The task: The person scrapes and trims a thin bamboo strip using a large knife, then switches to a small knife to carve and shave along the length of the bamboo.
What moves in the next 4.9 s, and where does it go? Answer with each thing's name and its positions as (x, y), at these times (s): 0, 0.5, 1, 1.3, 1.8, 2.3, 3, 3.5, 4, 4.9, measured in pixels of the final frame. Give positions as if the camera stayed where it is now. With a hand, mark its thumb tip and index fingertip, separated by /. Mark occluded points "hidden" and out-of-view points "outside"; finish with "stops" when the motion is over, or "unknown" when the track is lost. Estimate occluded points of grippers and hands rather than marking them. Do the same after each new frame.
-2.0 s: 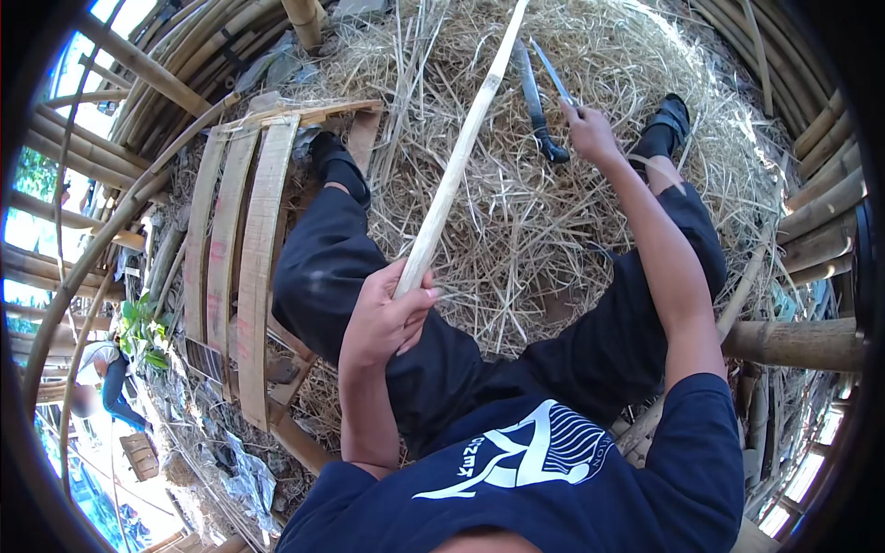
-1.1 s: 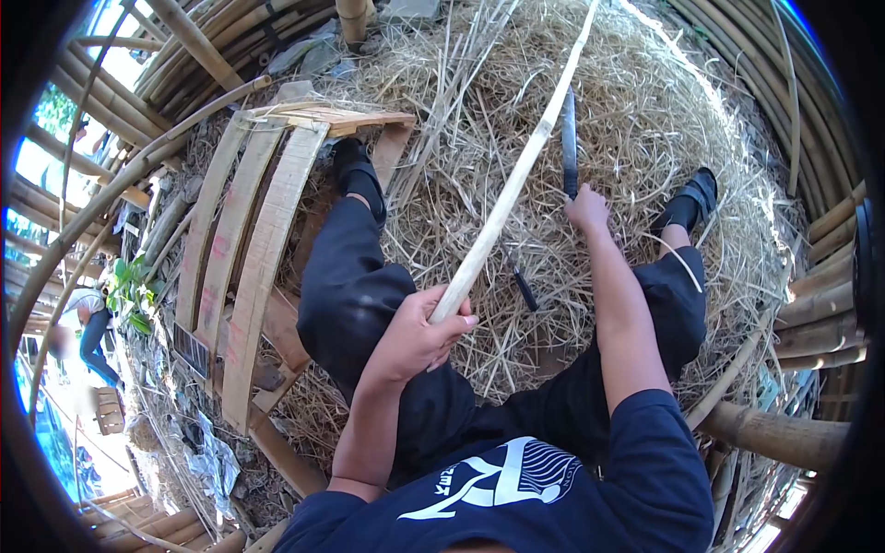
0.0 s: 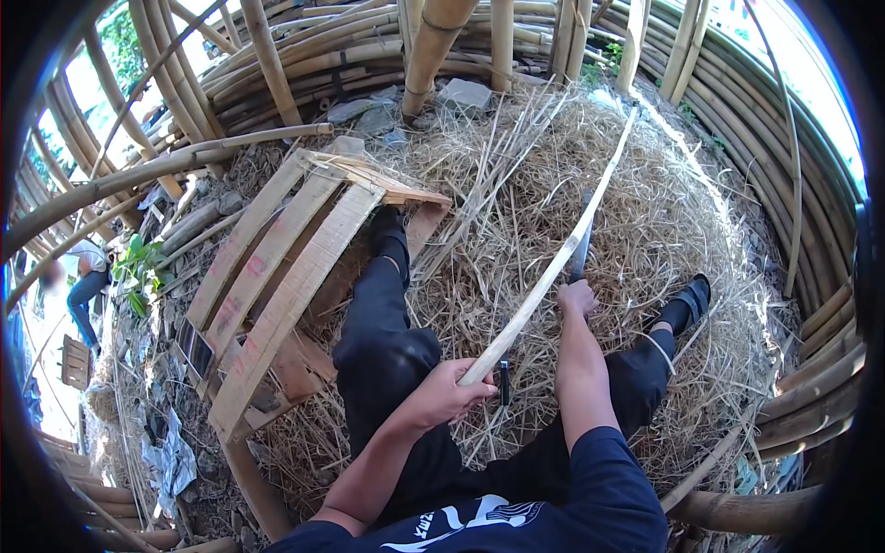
thin bamboo strip: (564, 253) (566, 256) (580, 248) (576, 254) (570, 255) (583, 272) (586, 249) (573, 261) stops
large machete knife: (579, 256) (598, 249) (608, 242) (608, 248) (676, 200) (598, 245) (567, 275) (516, 310) (510, 317) (577, 274)
left hand: (496, 388)/(490, 387) (496, 390)/(490, 387) (497, 390)/(491, 387) (501, 386)/(491, 388) (504, 370)/(496, 379) (517, 389)/(521, 389) (528, 352)/(524, 365) (533, 357)/(522, 365) (528, 354)/(520, 365) (525, 356)/(516, 363)
right hand: (566, 287)/(579, 286) (597, 250)/(593, 256) (606, 246)/(603, 255) (601, 261)/(600, 266) (668, 219)/(672, 238) (613, 296)/(620, 292) (591, 331)/(606, 339) (578, 348)/(582, 344) (573, 353)/(577, 346) (601, 328)/(607, 330)

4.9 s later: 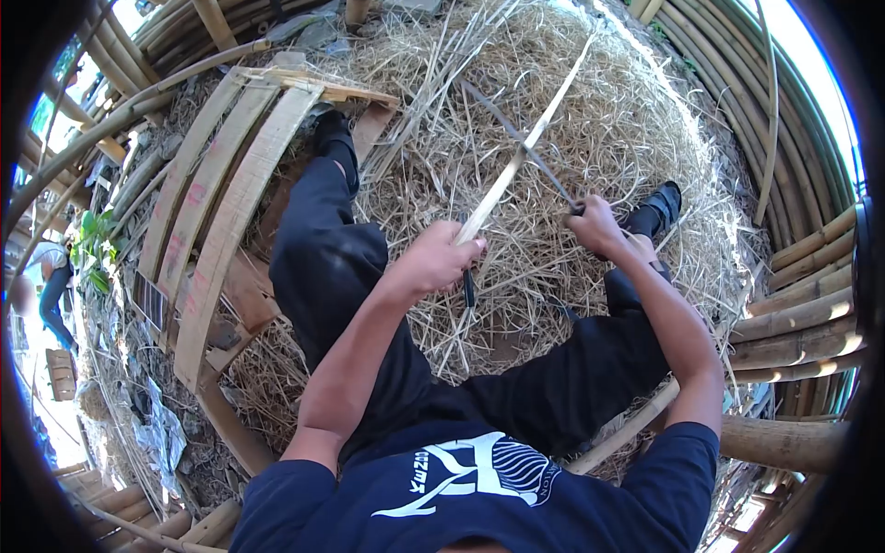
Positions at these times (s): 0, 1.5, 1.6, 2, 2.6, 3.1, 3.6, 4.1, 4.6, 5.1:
large machete knife: (539, 163) (537, 159) (494, 182) (450, 224) (508, 168) (458, 225) (477, 214) (584, 148) (478, 200) (463, 224)
left hand: (487, 244)/(478, 253) (490, 244)/(484, 255) (487, 240)/(480, 250) (475, 245)/(471, 247) (476, 236)/(472, 249) (477, 249)/(477, 252) (481, 245)/(478, 248) (435, 245)/(440, 253) (470, 243)/(449, 257) (479, 248)/(471, 251)
right hand: (568, 219)/(574, 223) (570, 217)/(578, 220) (553, 236)/(556, 230) (527, 258)/(525, 243) (566, 225)/(568, 218) (533, 265)/(531, 253) (548, 237)/(544, 228) (611, 202)/(617, 202) (546, 247)/(551, 241) (537, 269)/(540, 263)

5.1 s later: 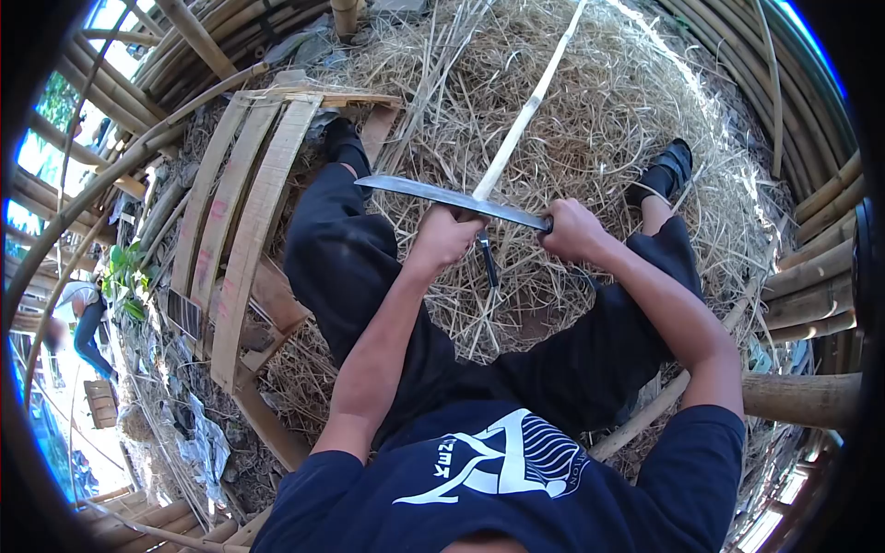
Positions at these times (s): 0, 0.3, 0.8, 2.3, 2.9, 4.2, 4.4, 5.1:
large machete knife: (470, 203) (481, 188) (510, 144) (501, 151) (566, 100) (459, 211) (500, 155) (465, 199)
left hand: (487, 222)/(480, 227) (484, 222)/(476, 232) (482, 214)/(472, 227) (468, 226)/(459, 242) (458, 228)/(447, 243) (475, 223)/(464, 236) stops
right hand: (548, 237)/(551, 231) (560, 214)/(565, 211) (570, 195)/(577, 195) (571, 180)/(576, 181) (602, 154)/(612, 157) (548, 232)/(545, 225) (569, 202)/(570, 200) (553, 226)/(554, 222)

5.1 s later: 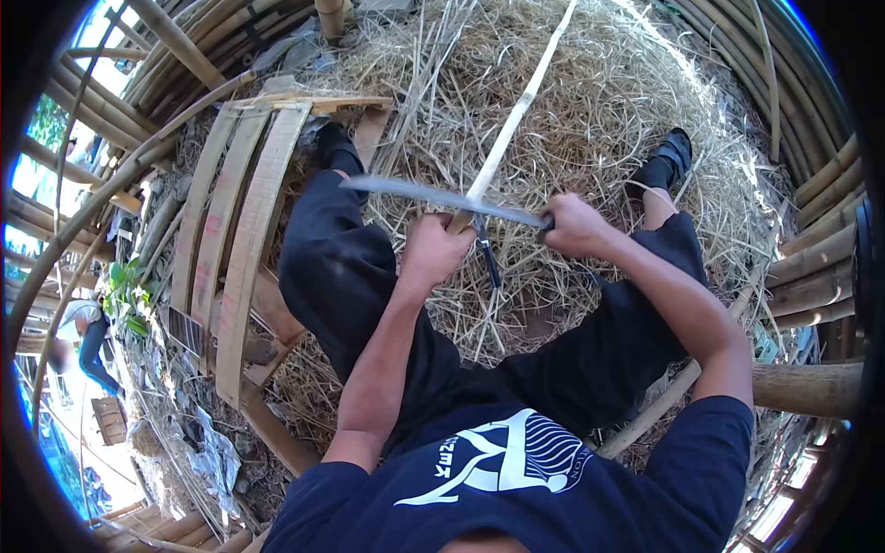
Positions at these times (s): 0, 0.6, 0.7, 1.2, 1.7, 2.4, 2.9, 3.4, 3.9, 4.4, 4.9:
thin bamboo strip: (516, 116) (519, 115) (521, 113) (531, 105) (502, 108) (524, 120) (535, 113) (522, 115) (500, 127) stops
large machete knife: (463, 202) (481, 186) (484, 186) (486, 185) (578, 102) (482, 204) (488, 191) (459, 223) (480, 170) (476, 199) (484, 206)
left hand: (471, 232)/(464, 241) (467, 236)/(460, 241) (467, 237)/(460, 242) (471, 233)/(466, 238) (433, 255)/(424, 265) (473, 249)/(461, 251) (505, 240)/(493, 247) (502, 256)/(504, 255) (488, 258)/(470, 254) (490, 262)/(474, 255) (488, 267)/(470, 259)
right hand: (555, 226)/(555, 221) (563, 210)/(563, 205) (563, 209)/(563, 204) (562, 195)/(564, 193) (610, 155)/(618, 161) (551, 228)/(555, 218) (538, 236)/(553, 225) (510, 257)/(534, 248) (531, 214)/(550, 229) (532, 231)/(549, 235) (534, 231)/(552, 228)

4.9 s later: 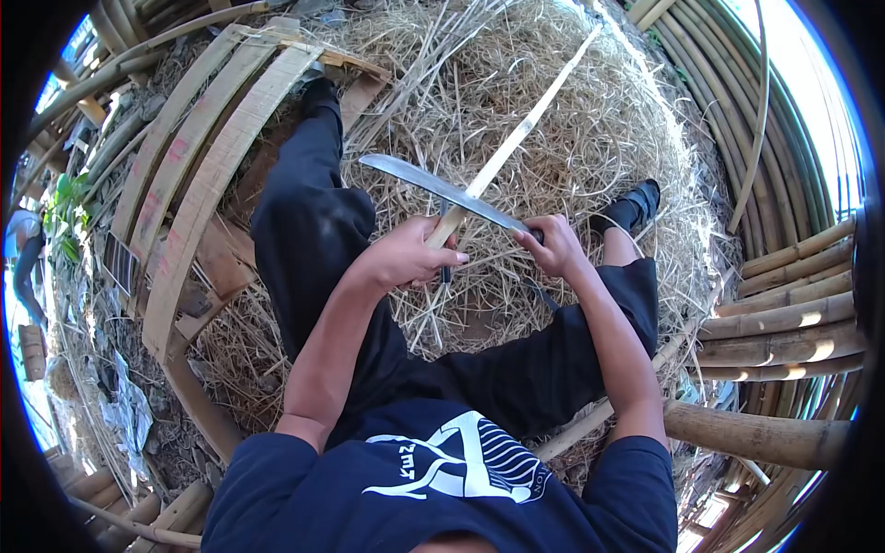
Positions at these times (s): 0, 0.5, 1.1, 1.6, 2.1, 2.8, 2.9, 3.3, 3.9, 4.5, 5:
thin bamboo strip: (517, 137) (511, 155) (490, 229) (482, 236) (513, 209) (527, 191) (530, 189) (530, 188) (532, 189) (540, 195) (538, 215)
large machete knife: (466, 200) (459, 220) (448, 242) (444, 256) (477, 237) (513, 193) (522, 187) (512, 202) (470, 236) (436, 262) (531, 177)
left hand: (468, 259)/(450, 247) (441, 293)/(423, 280) (434, 314)/(427, 329) (429, 304)/(427, 324) (450, 297)/(446, 317) (447, 298)/(442, 316) (450, 296)/(445, 314) (451, 300)/(440, 317) (459, 307)/(442, 322) (487, 325)/(470, 323) (482, 351)/(467, 339)
right hand: (512, 236)/(524, 237) (510, 245)/(529, 238) (480, 288)/(505, 293) (476, 290)/(500, 288) (525, 254)/(554, 239) (550, 231)/(559, 239) (556, 226)/(568, 233) (550, 234)/(565, 235) (518, 269)/(533, 257) (510, 292)/(512, 279) (555, 232)/(557, 231)

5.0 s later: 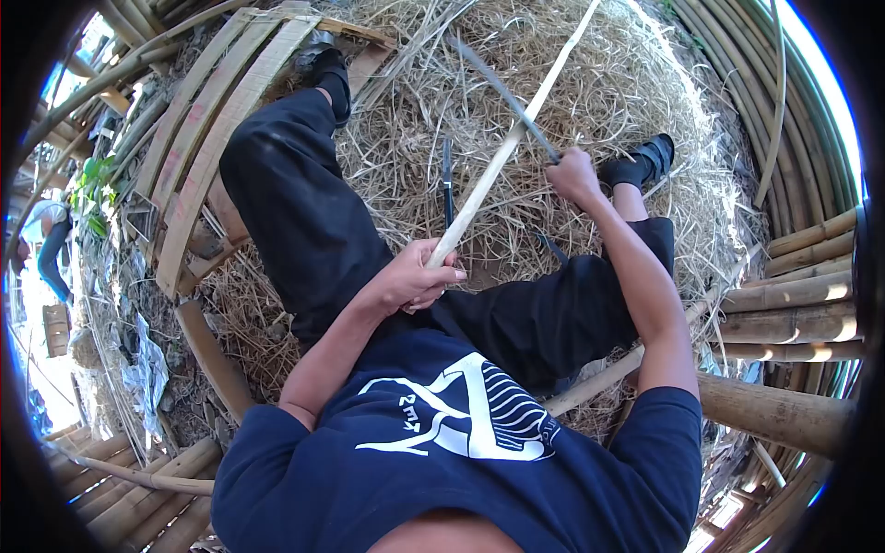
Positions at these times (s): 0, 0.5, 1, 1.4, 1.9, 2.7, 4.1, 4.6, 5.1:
thin bamboo strip: (514, 135) (524, 111) (525, 122) (524, 124) (516, 130) (531, 110) (535, 96) (528, 138) (533, 97)
large machete knife: (523, 118) (429, 179) (430, 196) (438, 187) (451, 175) (445, 168) (424, 181) (550, 100) (433, 168)
left hand: (463, 275)/(447, 262) (468, 244)/(454, 235) (467, 253)/(459, 241) (466, 252)/(459, 239) (463, 258)/(454, 245) (453, 238)/(463, 237) (444, 214)/(436, 216) (442, 264)/(430, 266) (449, 208)/(433, 223)
right hand: (551, 170)/(555, 171) (501, 218)/(506, 211) (508, 213)/(512, 206) (512, 206)/(519, 198) (521, 188)/(525, 182) (516, 200)/(519, 189) (494, 215)/(502, 210) (559, 155)/(566, 156) (499, 209)/(507, 208)

